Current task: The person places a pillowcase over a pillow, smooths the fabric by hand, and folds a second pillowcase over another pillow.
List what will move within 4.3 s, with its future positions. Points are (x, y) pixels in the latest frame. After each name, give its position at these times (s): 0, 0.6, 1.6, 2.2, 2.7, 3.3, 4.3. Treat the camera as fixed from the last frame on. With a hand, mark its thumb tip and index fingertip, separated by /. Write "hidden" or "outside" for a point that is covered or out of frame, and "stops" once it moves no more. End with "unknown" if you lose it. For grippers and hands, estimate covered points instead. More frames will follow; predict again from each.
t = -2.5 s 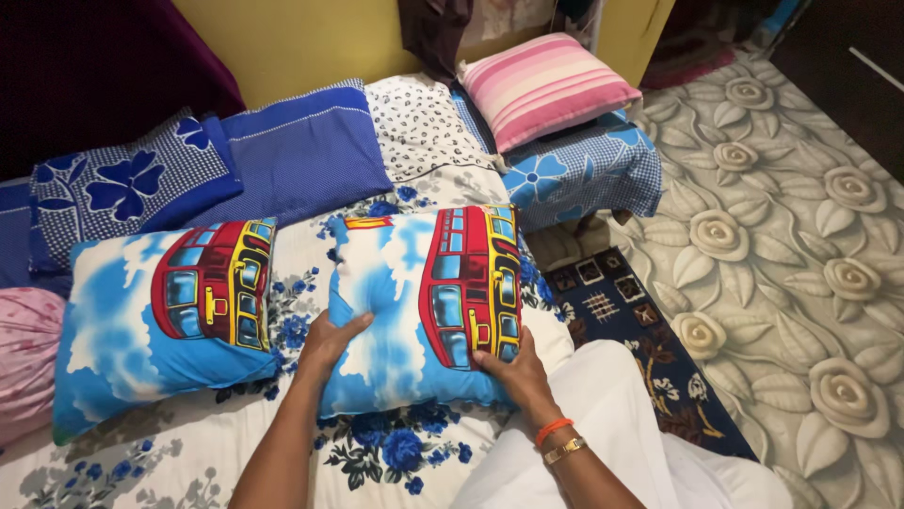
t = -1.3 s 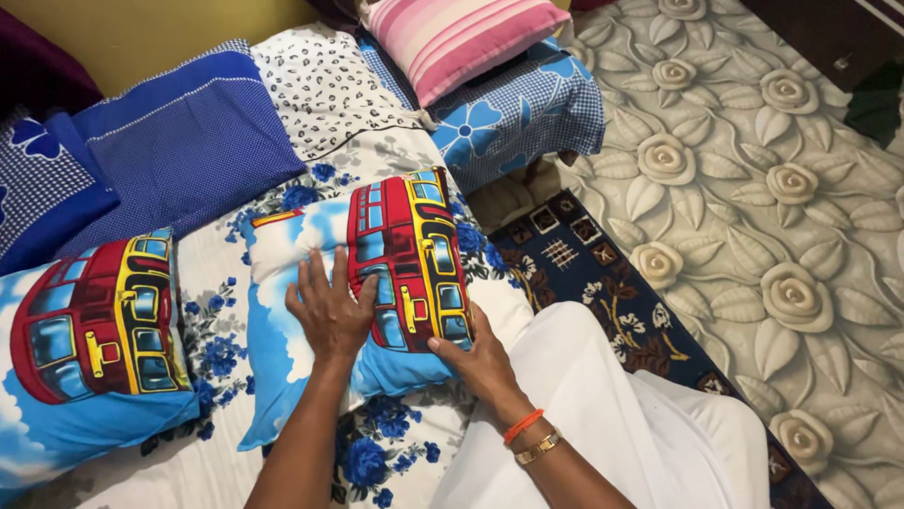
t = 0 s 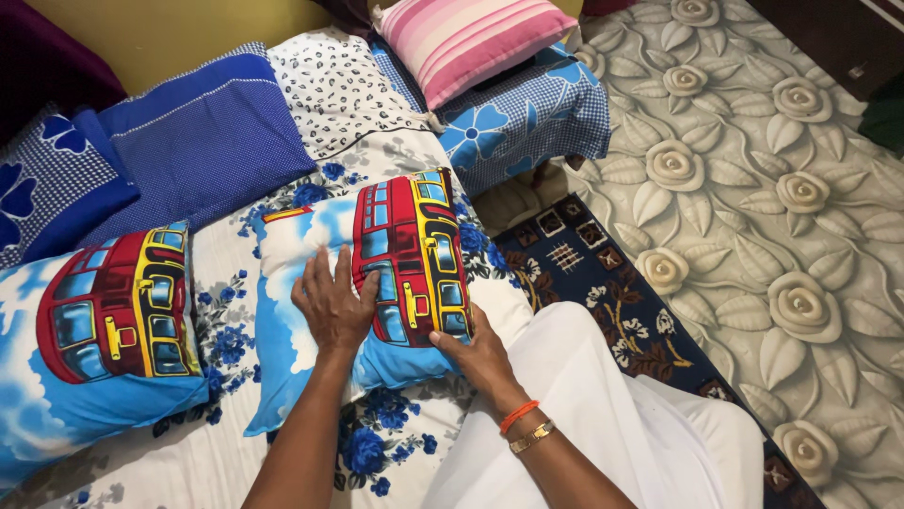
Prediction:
blue pillow with red bus print: (363, 290) (349, 312) (369, 303) (330, 286) stops
pink striped pillowcase with tassels: hidden hidden hidden hidden hidden (314, 302) (277, 318)
left hand: (375, 274)/(342, 249) (371, 450)/(352, 411) (370, 261)/(337, 230) (370, 252)/(339, 231) (367, 252)/(337, 231) (243, 325)/(274, 300) (80, 344)/(100, 311)
right hand: (432, 335)/(453, 300) (433, 336)/(455, 304) (437, 348)/(473, 298) outside unknown

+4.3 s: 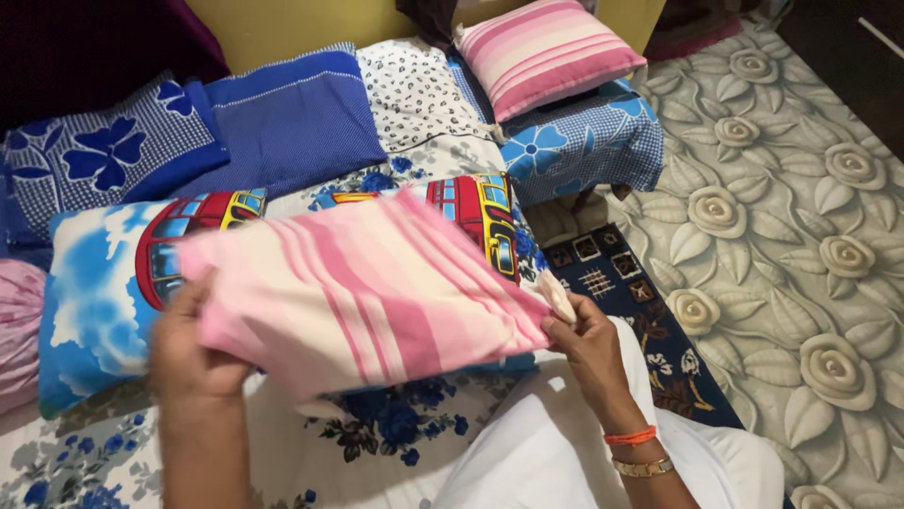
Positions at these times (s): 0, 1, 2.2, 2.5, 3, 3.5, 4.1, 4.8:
blue pillow with red bus print: (431, 247) (431, 293) (463, 365) stops
pink striped pillowcase with tassels: (364, 290) (449, 170) stops
left hand: (209, 277)/(223, 253) (366, 264)/(332, 257) (456, 244)/(459, 234) (485, 300)/(499, 289) (490, 307)/(500, 304) (492, 311)/(499, 307) (472, 332)/(480, 329) (459, 343)/(466, 345)
right hand: (545, 319)/(546, 300) (503, 325)/(549, 296) (442, 311)/(443, 293) (455, 335)/(458, 331) (452, 336)/(457, 334) (457, 338)/(460, 338) (455, 364)/(452, 343) (455, 368)/(447, 325)

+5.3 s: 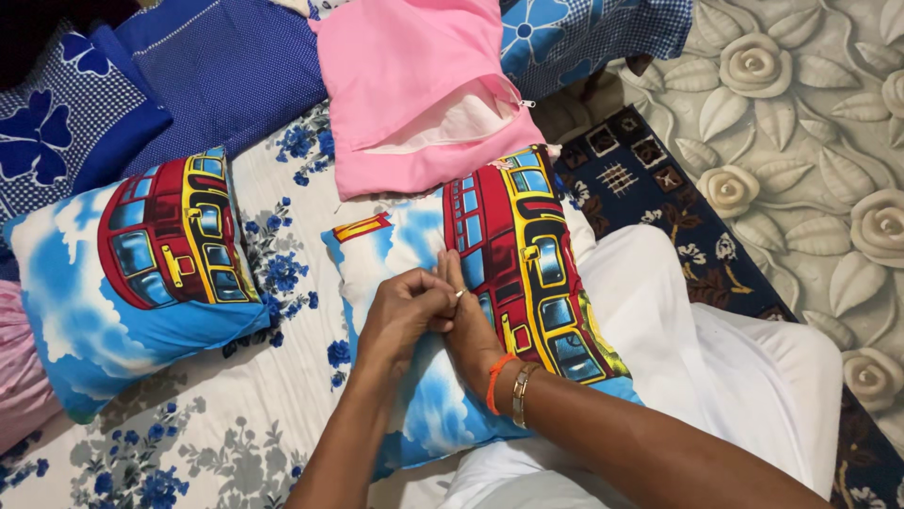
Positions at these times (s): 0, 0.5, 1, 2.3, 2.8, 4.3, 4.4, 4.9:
left hand: (448, 296)/(451, 296) (454, 299)/(456, 296) (456, 300)/(459, 297) (459, 299)/(463, 298) (459, 296)/(463, 298) (462, 299)/(465, 296) (458, 295)/(464, 291) (480, 352)/(497, 347)
right hand: (450, 316)/(433, 273) (448, 316)/(432, 273) (445, 316)/(431, 271) (451, 323)/(433, 280) (451, 326)/(434, 284) (452, 327)/(441, 307) (447, 333)/(438, 314) (453, 449)/(507, 420)

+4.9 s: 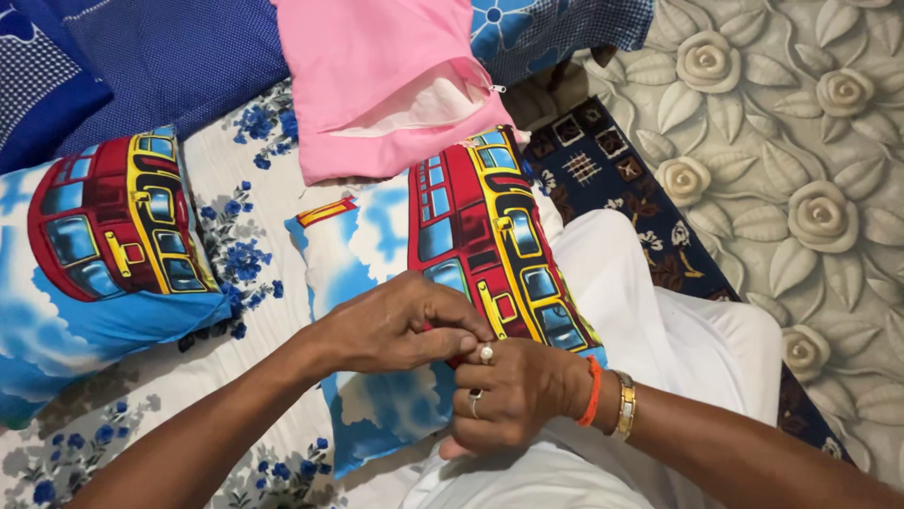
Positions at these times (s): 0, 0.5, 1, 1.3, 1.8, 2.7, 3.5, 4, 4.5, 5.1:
blue pillow with red bus print: (435, 290) (435, 290) (435, 290) (435, 290) (435, 290) (435, 290) (440, 300) (448, 270) (441, 250) (441, 250)
pink striped pillowcase with tassels: (388, 73) (388, 73) (388, 73) (388, 73) (388, 73) (388, 73) (388, 73) (388, 73) (336, 1) (339, 8)
left hand: (468, 348)/(485, 341) (476, 370)/(484, 365) (480, 383)/(488, 377) (479, 385)/(490, 382) (481, 384)/(489, 384) (479, 385)/(487, 386) (346, 198)/(340, 190) (329, 178)/(337, 190) (375, 127)/(348, 114) (303, 173)/(300, 180)
right hand: (440, 447)/(496, 416) (453, 458)/(503, 432) (459, 465)/(497, 440) (461, 463)/(502, 442) (455, 460)/(493, 441) (452, 460)/(492, 440) (489, 232)/(519, 185) (545, 190)/(539, 185) (492, 93)/(524, 71) (482, 117)/(495, 111)

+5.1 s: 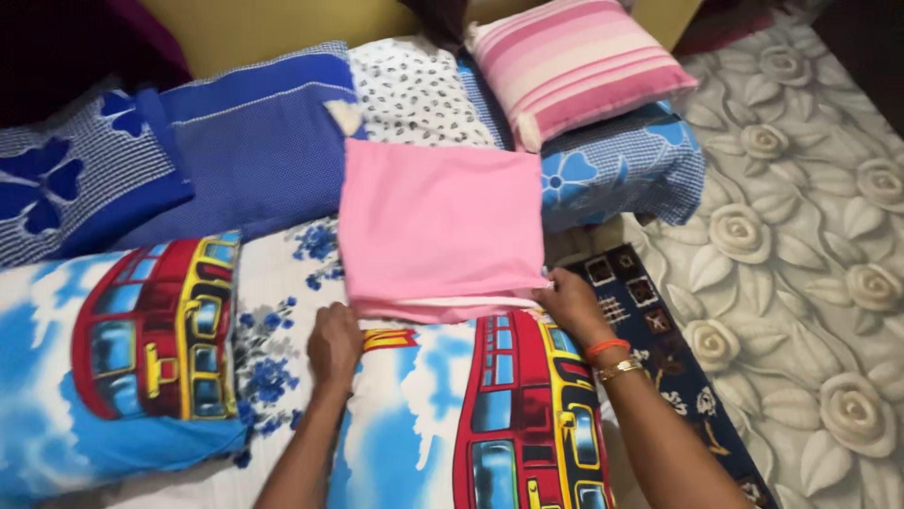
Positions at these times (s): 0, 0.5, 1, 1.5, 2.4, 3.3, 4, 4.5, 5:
blue pillow with red bus print: (469, 421) (483, 445) (499, 437) (494, 424) outside outside outside outside outside
pink striped pillowcase with tassels: (442, 229) (448, 243) (467, 245) (464, 239) (602, 287) (687, 390) (731, 453) (728, 466) (732, 453)
left hand: (345, 312)/(339, 317) (386, 341)/(400, 347) (422, 319)/(403, 297) (412, 313)/(400, 299) (532, 345)/(545, 347) (653, 403)/(665, 394) (708, 475)/(711, 470) (685, 470)/(706, 456) (665, 427)/(675, 411)
right hand: (532, 290)/(543, 283) (564, 308)/(547, 304) (612, 326)/(593, 331) (600, 318)/(591, 319) (870, 465)/(852, 428) outside outside outside outside

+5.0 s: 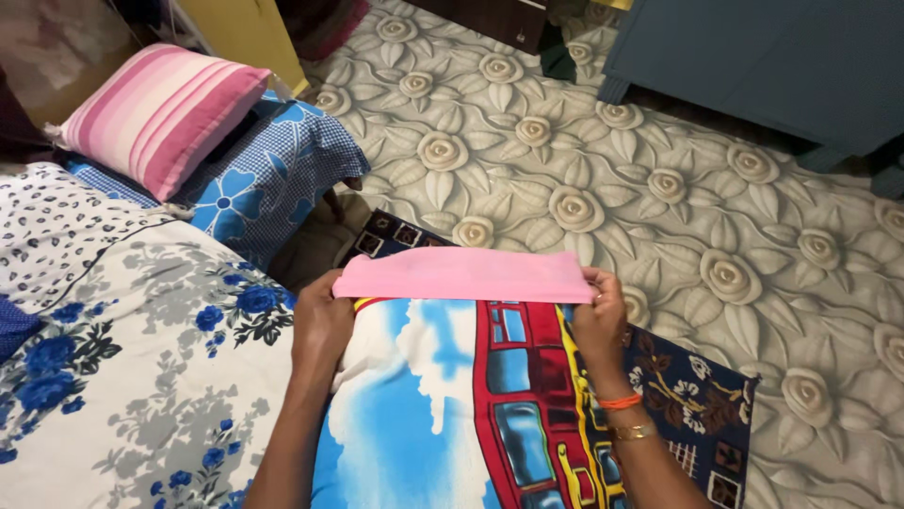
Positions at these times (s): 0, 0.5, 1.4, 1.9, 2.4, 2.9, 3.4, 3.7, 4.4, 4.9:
blue pillow with red bus print: (463, 403) (455, 407) (463, 390) (448, 391) (448, 393) (449, 417) (427, 448) (434, 451) (490, 415) (473, 420)
pink striped pillowcase with tassels: (463, 274) (453, 286) (476, 272) (455, 275) (467, 277) (447, 298) (446, 315) (453, 303) (461, 283) (457, 285)
left hand: (345, 285)/(354, 271) (360, 310)/(360, 301) (369, 308)/(369, 297) (354, 313)/(358, 304) (367, 321)/(388, 294) (373, 310)/(369, 313) (356, 359)/(354, 356) (359, 342)/(350, 317) (410, 322)/(413, 278) (411, 330)/(407, 298)
right hand: (575, 286)/(576, 274) (560, 324)/(549, 303) (579, 302)/(563, 301) (558, 309)/(553, 279) (558, 298)/(561, 294) (519, 322)/(510, 299) (472, 400)/(464, 394) (450, 419)/(463, 406) (482, 311)/(477, 291) (437, 331)/(415, 277)

